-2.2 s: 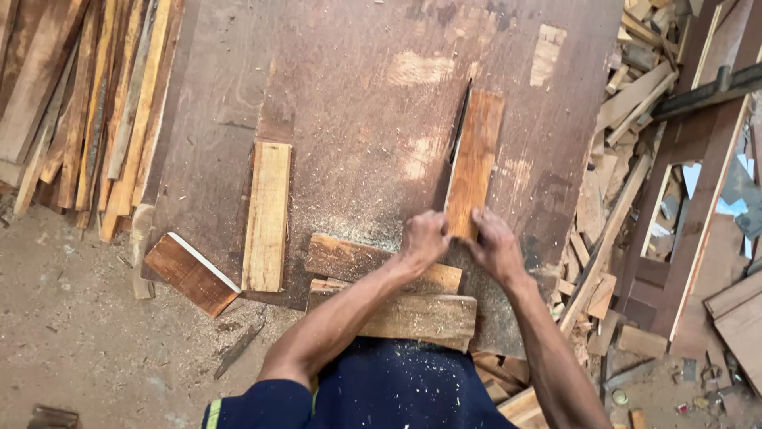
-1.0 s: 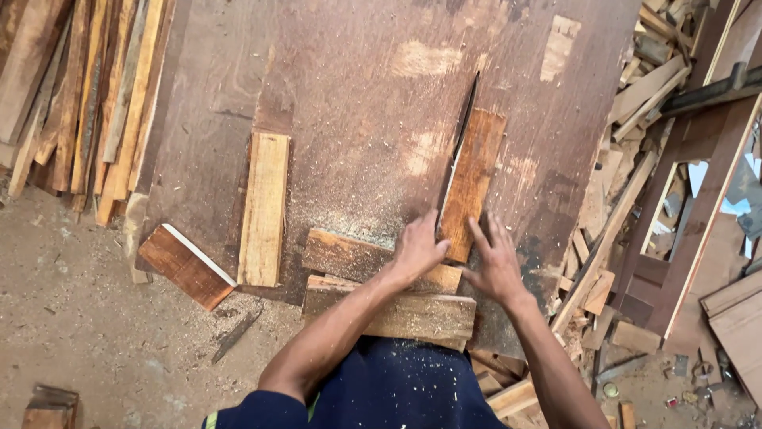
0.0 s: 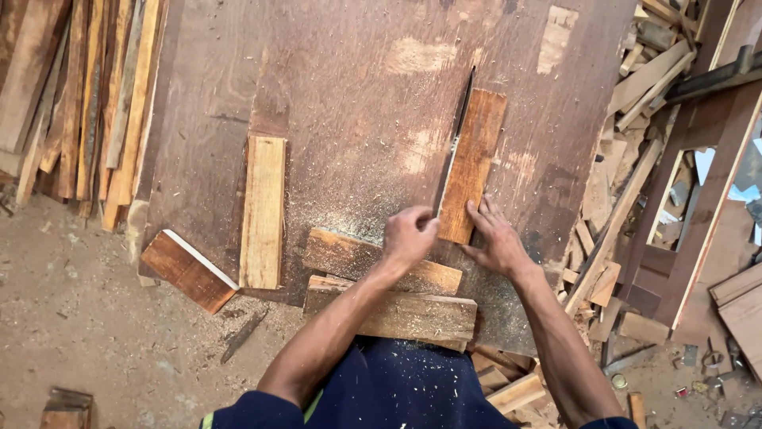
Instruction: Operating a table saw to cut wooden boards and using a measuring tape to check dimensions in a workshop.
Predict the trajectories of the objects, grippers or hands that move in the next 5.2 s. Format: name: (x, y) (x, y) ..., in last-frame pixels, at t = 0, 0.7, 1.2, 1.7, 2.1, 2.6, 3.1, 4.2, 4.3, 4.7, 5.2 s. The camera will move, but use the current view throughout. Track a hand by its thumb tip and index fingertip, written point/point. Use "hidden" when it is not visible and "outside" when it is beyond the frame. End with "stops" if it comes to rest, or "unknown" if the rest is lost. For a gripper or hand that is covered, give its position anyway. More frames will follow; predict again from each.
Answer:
reddish-brown board: (472, 166) (497, 81) (538, 131) (484, 275) (362, 270) (364, 265) (360, 268) (372, 268) (368, 267) (376, 263) (385, 269)
stack of short dusty boards: (389, 303) (389, 303) (389, 303) (388, 307) (371, 319) (362, 314) (388, 314) (423, 319) (422, 318) (433, 314) (479, 303)
left hand: (432, 223)/(431, 217) (326, 234)/(324, 227) (279, 264)/(272, 257) (307, 283)/(299, 272) (307, 337)/(287, 308) (298, 345)/(285, 321) (319, 355)/(312, 316) (344, 368)/(351, 322) (346, 358)/(353, 307) (374, 348)/(357, 301) (388, 336)/(360, 290)
right hand: (460, 249)/(470, 203) (504, 155)/(511, 139) (500, 198)/(543, 185) (539, 335)/(540, 278) (423, 309)/(412, 258) (401, 290)/(405, 253) (393, 289)/(398, 252) (394, 295)/(420, 250) (392, 293)/(416, 247) (418, 290)/(428, 247) (524, 331)/(517, 328)

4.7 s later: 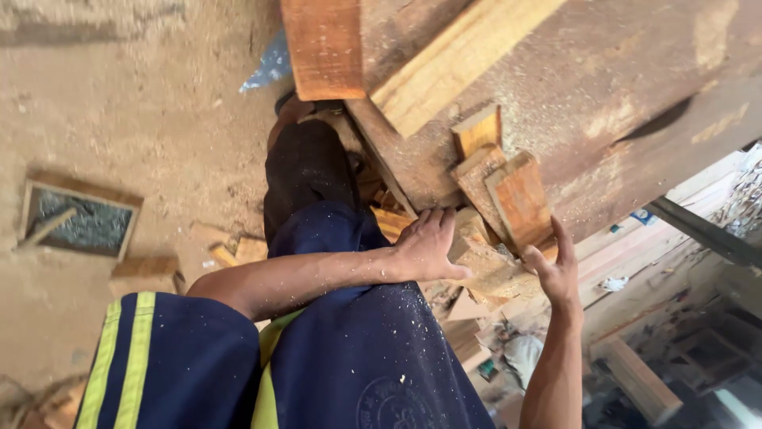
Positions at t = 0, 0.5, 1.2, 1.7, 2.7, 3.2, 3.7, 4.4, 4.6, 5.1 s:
reddish-brown board: (522, 203) (531, 219) (538, 212) (464, 224) (223, 393) (154, 420) (208, 330) (149, 334) (149, 325) (199, 301)
stack of short dusty boards: (491, 260) (498, 261) (482, 247) (409, 254) (239, 370) (179, 412) (245, 346) (244, 333) (236, 337) (223, 318)
left hand: (468, 278)/(450, 208) (476, 270)/(468, 204) (450, 260)/(409, 194) (392, 245)/(394, 221) (265, 410)/(258, 381) outside (243, 372)/(244, 354) (243, 355)/(246, 338) (231, 363)/(249, 343) (221, 331)/(230, 336)
right hand: (525, 248)/(552, 215) (524, 303)/(503, 290) (555, 247)/(581, 220) (472, 258)/(488, 229) outside/(215, 409) outside/(163, 427) (205, 353)/(210, 342) (160, 353)/(149, 348) (161, 343)/(154, 336) (172, 325)/(162, 328)

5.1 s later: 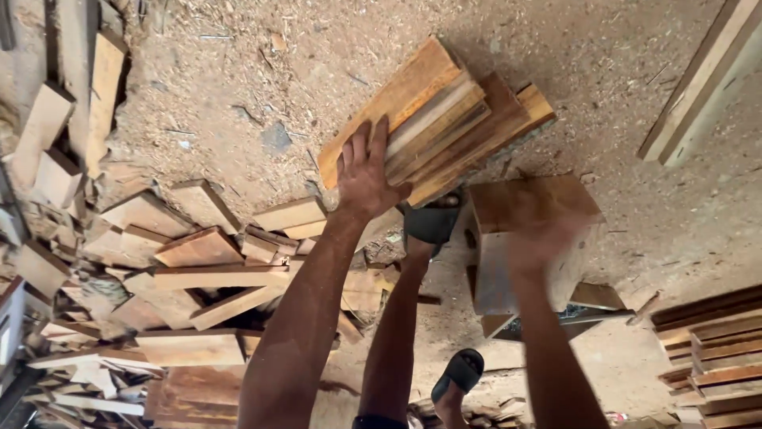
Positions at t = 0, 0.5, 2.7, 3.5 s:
stack of short dusty boards: (405, 123) (395, 136) stops
small wooden box stool: (530, 244) (523, 252) outside outside
left hand: (410, 190)/(380, 116) (382, 258)/(355, 224) outside outside
right hand: (531, 204)/(560, 194) (574, 238)/(568, 247) (697, 349)/(718, 321) (657, 369)/(665, 335)

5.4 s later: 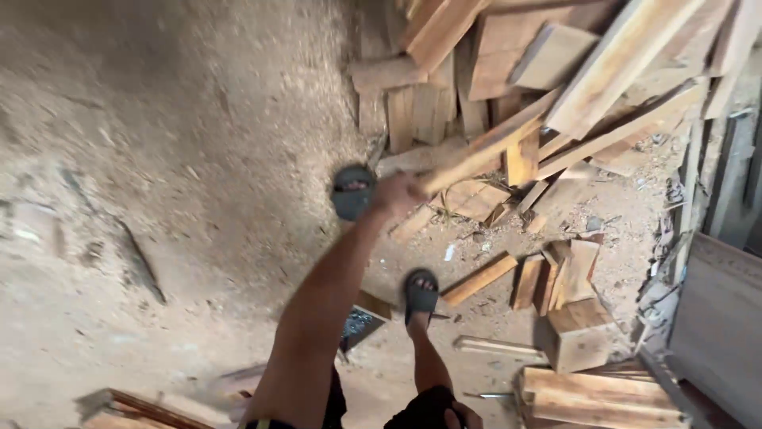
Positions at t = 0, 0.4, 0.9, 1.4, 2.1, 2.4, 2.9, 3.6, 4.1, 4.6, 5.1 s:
yellow wavy-edged board: (488, 149) (429, 343) outside hidden hidden hidden hidden hidden hidden hidden hidden
left hand: (428, 194)/(417, 182) outside unknown
right hand: (446, 406)/(452, 400) (448, 395)/(439, 380) outside/(557, 267) unknown

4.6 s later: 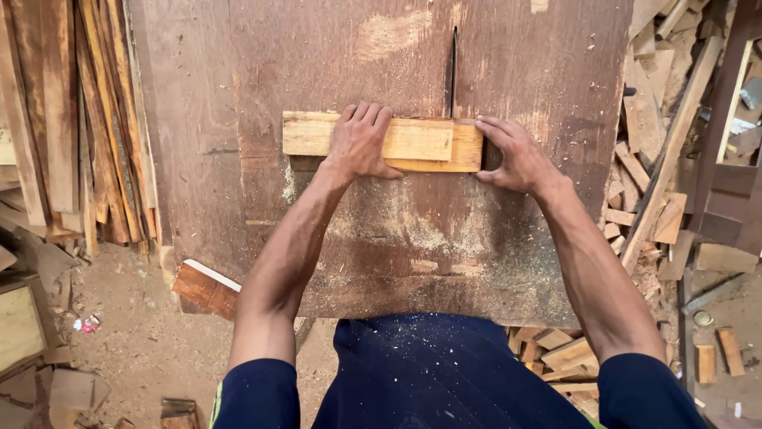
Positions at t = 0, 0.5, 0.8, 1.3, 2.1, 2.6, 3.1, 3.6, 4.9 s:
pale straight board: (368, 137) (367, 112) (367, 92) (331, 74) (292, 223) (260, 243) stops
yellow wavy-edged board: (417, 166) (418, 142) (415, 122) (386, 71) (380, 218) (389, 228) (445, 234) (452, 231) (472, 178)
left hand: (404, 178)/(384, 114) (405, 156)/(384, 91) (405, 136)/(384, 68) (386, 95)/(339, 49) (288, 199)/(279, 214) (385, 318)/(365, 253) (423, 320)/(414, 264) (434, 316)/(424, 262) (447, 268)/(438, 217)
right hand: (479, 178)/(479, 120) (478, 153)/(482, 93) (480, 133)/(483, 71) (526, 93)/(545, 40) (466, 228)/(472, 211) (428, 310)/(434, 261) (456, 331)/(477, 271) (453, 322)/(463, 271) (465, 269)/(474, 223)

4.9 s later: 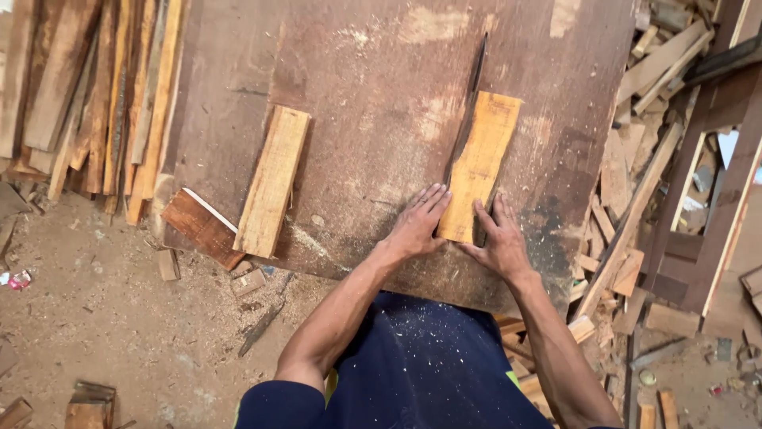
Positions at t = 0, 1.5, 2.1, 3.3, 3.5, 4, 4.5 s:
yellow wavy-edged board: (479, 167) (500, 64) (514, 27) (443, 181) (445, 176) (452, 143) (459, 112)
left hand: (445, 242)/(446, 191) (372, 186)/(353, 158) (372, 187)/(353, 158) (412, 252)/(413, 207) (412, 246)/(414, 199) (419, 213)/(423, 165) (424, 184)/(432, 131)
right hand: (461, 245)/(478, 201) (478, 145)/(501, 95) (485, 105)/(511, 56) (422, 260)/(437, 218) (423, 254)/(438, 211) (429, 220)/(448, 178) (444, 216)/(463, 184)

